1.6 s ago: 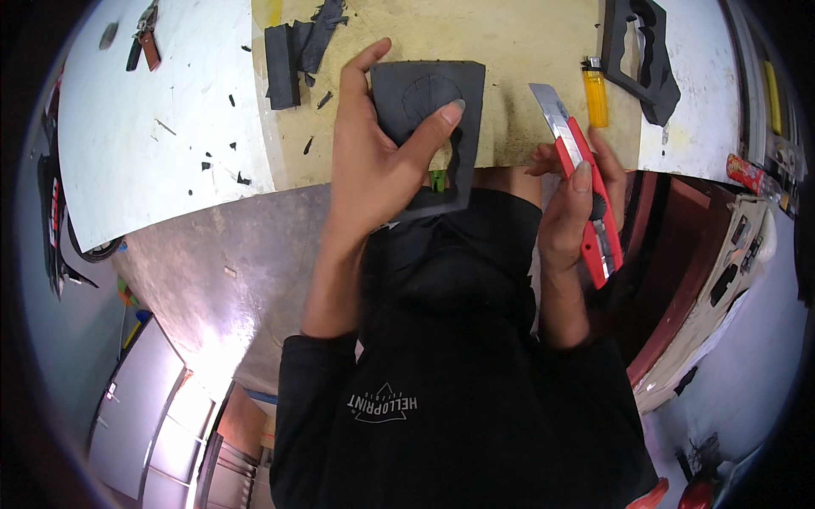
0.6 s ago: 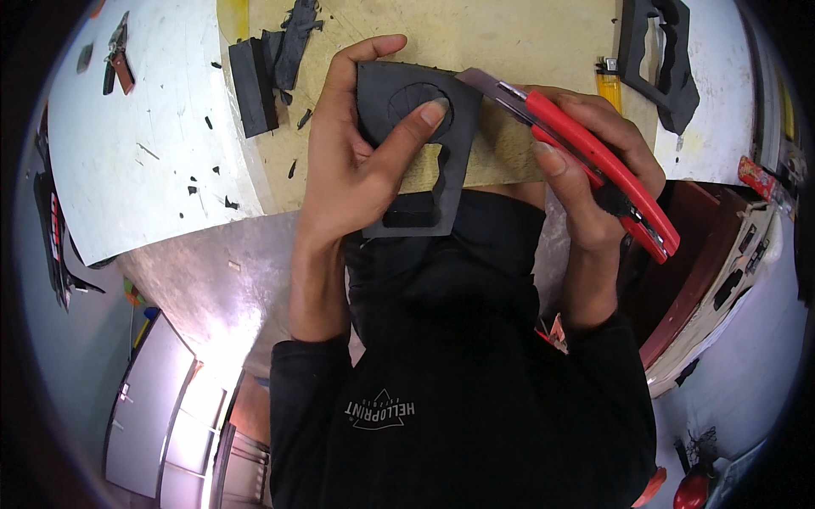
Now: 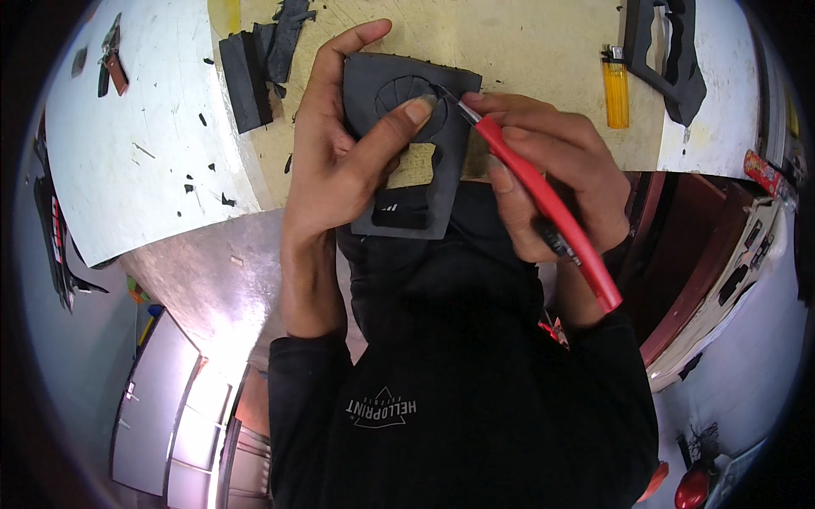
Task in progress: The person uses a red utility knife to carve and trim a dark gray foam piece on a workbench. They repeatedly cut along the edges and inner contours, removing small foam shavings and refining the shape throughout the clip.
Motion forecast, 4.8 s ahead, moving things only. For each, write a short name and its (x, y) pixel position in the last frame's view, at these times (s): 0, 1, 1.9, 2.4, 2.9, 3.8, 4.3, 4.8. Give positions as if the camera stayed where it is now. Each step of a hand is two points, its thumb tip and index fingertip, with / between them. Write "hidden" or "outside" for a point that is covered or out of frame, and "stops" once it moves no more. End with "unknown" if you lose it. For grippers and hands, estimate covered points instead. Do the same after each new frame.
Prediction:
red utility knife: (541, 193) (546, 214) (527, 194) (535, 205) (559, 177) (547, 174) (551, 187) (569, 175)
left hand: (422, 105)/(383, 30) (411, 112)/(379, 33) (408, 107)/(382, 35) (413, 113)/(383, 38) (433, 105)/(420, 69) (423, 106)/(404, 39) stops
right hand: (484, 156)/(499, 128) (488, 166)/(503, 138) (478, 150)/(485, 128) (492, 148)/(493, 124) (499, 155)/(518, 113) (485, 150)/(486, 116) (492, 151)/(493, 124) (513, 149)/(517, 112)

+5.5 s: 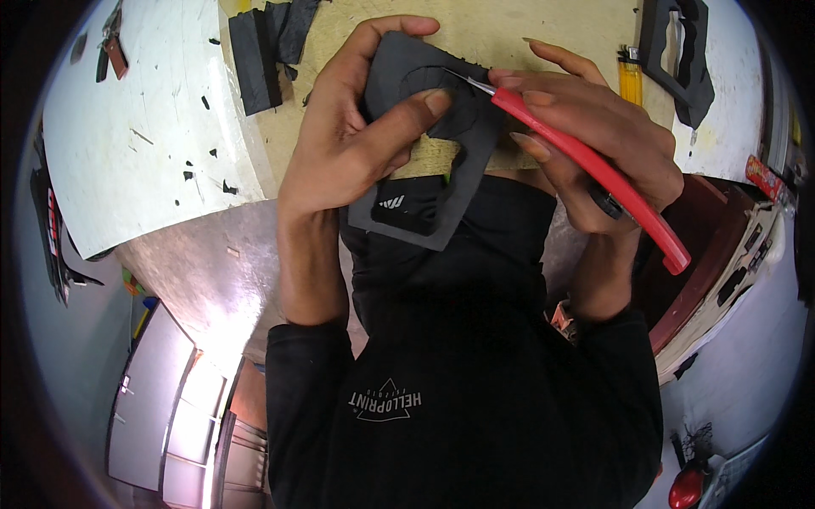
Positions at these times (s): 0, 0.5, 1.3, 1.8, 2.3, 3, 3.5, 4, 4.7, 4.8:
dark gray foam piece with a scored circle: (425, 139) (419, 143) (422, 138) (425, 139) (429, 136) (420, 134) (421, 135) (423, 136) (465, 127) (465, 119)
red utility knife: (583, 160) (570, 182) (581, 172) (574, 179) (597, 178) (570, 179) (525, 208) (542, 221) (649, 215) (615, 184)
left hand: (444, 103)/(431, 31) (437, 106)/(419, 40) (440, 102)/(423, 36) (435, 109)/(413, 40) (448, 107)/(417, 36) (447, 102)/(405, 36) (442, 101)/(392, 32) (442, 99)/(376, 25) (443, 88)/(359, 69) (457, 96)/(371, 72)
right hand: (523, 135)/(519, 99) (516, 138)/(517, 113) (515, 153)/(529, 116) (517, 141)/(519, 116) (543, 147)/(550, 111) (519, 142)/(528, 110) (480, 161)/(495, 140) (496, 164)/(521, 144) (617, 215)/(656, 181) (591, 174)/(622, 135)

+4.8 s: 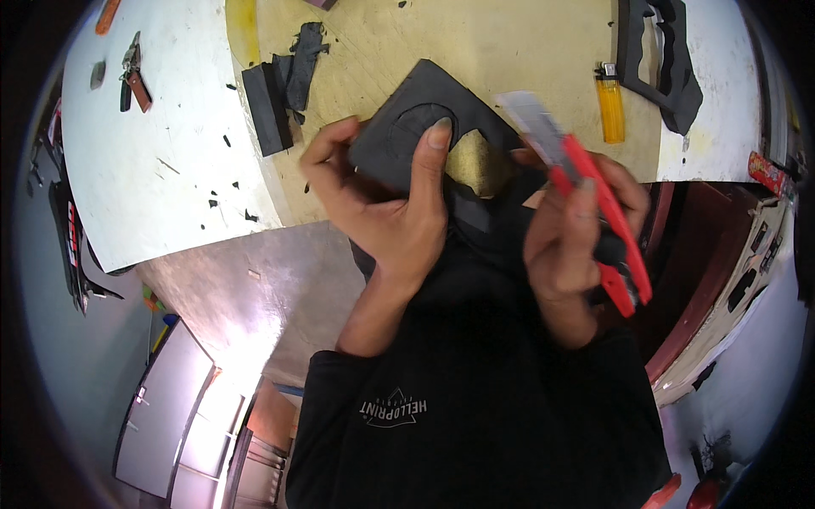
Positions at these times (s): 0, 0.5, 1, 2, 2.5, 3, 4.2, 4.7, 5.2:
red utility knife: (588, 201) (553, 170) (553, 140) (576, 163) (542, 159) (562, 140) (517, 189) (569, 198) (506, 166)
left hand: (440, 133)/(366, 117) (445, 162)/(420, 102) (447, 164)/(417, 111) (426, 137)/(380, 99) (427, 137)/(389, 105) (438, 160)/(431, 119) (429, 155)/(430, 129) (430, 159)/(428, 128) (422, 166)/(413, 139)
right hand: (564, 194)/(594, 154) (507, 147)/(534, 111) (518, 133)/(539, 87) (554, 181)/(568, 92) (625, 192)/(555, 115) (643, 187)/(570, 99) (494, 199)/(486, 146) (514, 249)/(557, 145) (538, 234)/(552, 166)

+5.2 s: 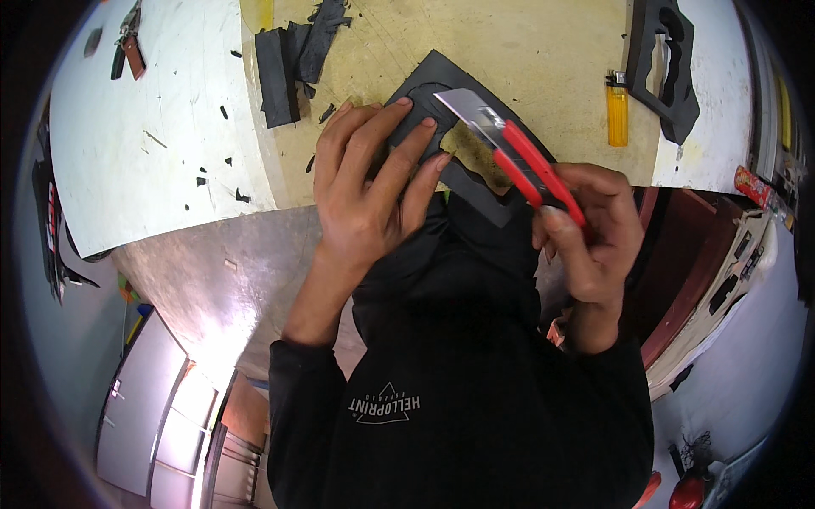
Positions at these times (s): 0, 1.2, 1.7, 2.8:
dark gray foam piece with a scored circle: (461, 137) (506, 181) (503, 193) (490, 171)
red utility knife: (520, 159) (560, 176) (550, 188) (501, 171)
left hand: (430, 155)/(426, 126) (452, 211)/(438, 160) (429, 194)/(438, 168) (416, 185)/(415, 158)
right hand: (550, 228)/(564, 163) (478, 205)/(484, 199) (476, 207)/(493, 212) (463, 195)/(477, 184)

